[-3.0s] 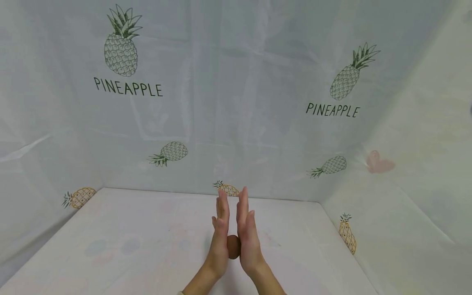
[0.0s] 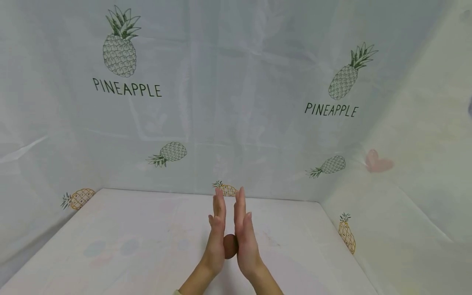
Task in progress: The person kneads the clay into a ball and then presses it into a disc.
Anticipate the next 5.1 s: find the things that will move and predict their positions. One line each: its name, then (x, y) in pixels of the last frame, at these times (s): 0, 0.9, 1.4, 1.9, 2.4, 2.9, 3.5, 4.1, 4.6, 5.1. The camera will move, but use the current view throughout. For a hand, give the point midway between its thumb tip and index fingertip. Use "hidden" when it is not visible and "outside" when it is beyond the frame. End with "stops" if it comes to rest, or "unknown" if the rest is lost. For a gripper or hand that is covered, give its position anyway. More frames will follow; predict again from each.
left hand: (217, 205) (218, 206) (215, 205) (225, 211) (216, 205) (216, 206) (221, 208) (204, 198) (224, 208) (225, 211)
right hand: (246, 202) (244, 202) (243, 204) (251, 200) (244, 203) (247, 202) (250, 200) (236, 206) (252, 199) (254, 198)

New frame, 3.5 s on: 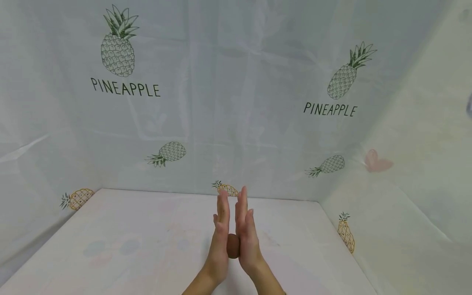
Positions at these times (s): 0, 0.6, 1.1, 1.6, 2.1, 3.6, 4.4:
brown clay ball: (233, 246) (220, 245) (235, 245) (237, 245) (220, 245) (234, 247) (224, 244)
left hand: (220, 208) (202, 198) (223, 208) (224, 211) (203, 199) (225, 210) (211, 201)
right hand: (248, 200) (234, 206) (251, 199) (253, 198) (235, 207) (249, 199) (241, 204)

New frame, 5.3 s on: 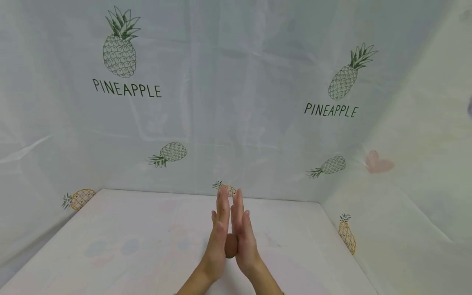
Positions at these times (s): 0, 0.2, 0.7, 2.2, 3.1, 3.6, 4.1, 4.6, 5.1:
brown clay ball: (231, 246) (222, 245) (226, 244) (231, 244) (237, 244) (230, 243) (245, 243) (233, 243) (229, 241)
left hand: (221, 206) (209, 200) (212, 202) (218, 204) (226, 210) (216, 203) (232, 213) (220, 206) (213, 201)
right hand: (244, 202) (236, 206) (243, 204) (248, 203) (251, 199) (248, 201) (268, 195) (250, 199) (250, 200)

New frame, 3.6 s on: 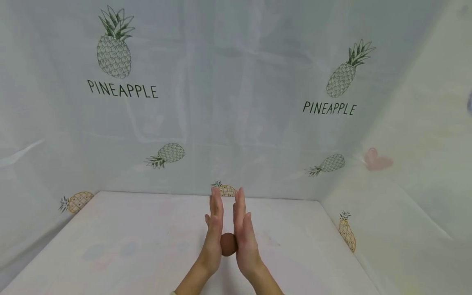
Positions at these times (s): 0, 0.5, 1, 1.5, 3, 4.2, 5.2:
brown clay ball: (229, 244) (244, 245) (232, 244) (228, 243) (229, 242) (234, 243) (228, 237)
left hand: (214, 204) (231, 214) (218, 207) (211, 202) (214, 204) (217, 205) (212, 202)
right hand: (246, 202) (267, 195) (249, 200) (249, 201) (250, 200) (253, 200) (256, 197)

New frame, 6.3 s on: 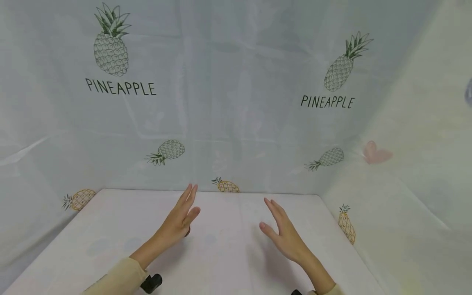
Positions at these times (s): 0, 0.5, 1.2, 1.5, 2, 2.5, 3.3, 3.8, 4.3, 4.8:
left hand: (198, 198) (195, 208) (194, 222) (193, 225) (191, 230) (188, 230) (191, 227) (190, 225) stops
right hand: (265, 213) (259, 227) (253, 234) (254, 235) (252, 235) (251, 236) (249, 236) stops

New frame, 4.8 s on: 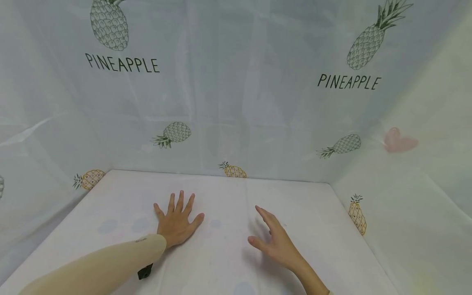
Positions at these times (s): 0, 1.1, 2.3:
right hand: (253, 225) (255, 222) (263, 221)

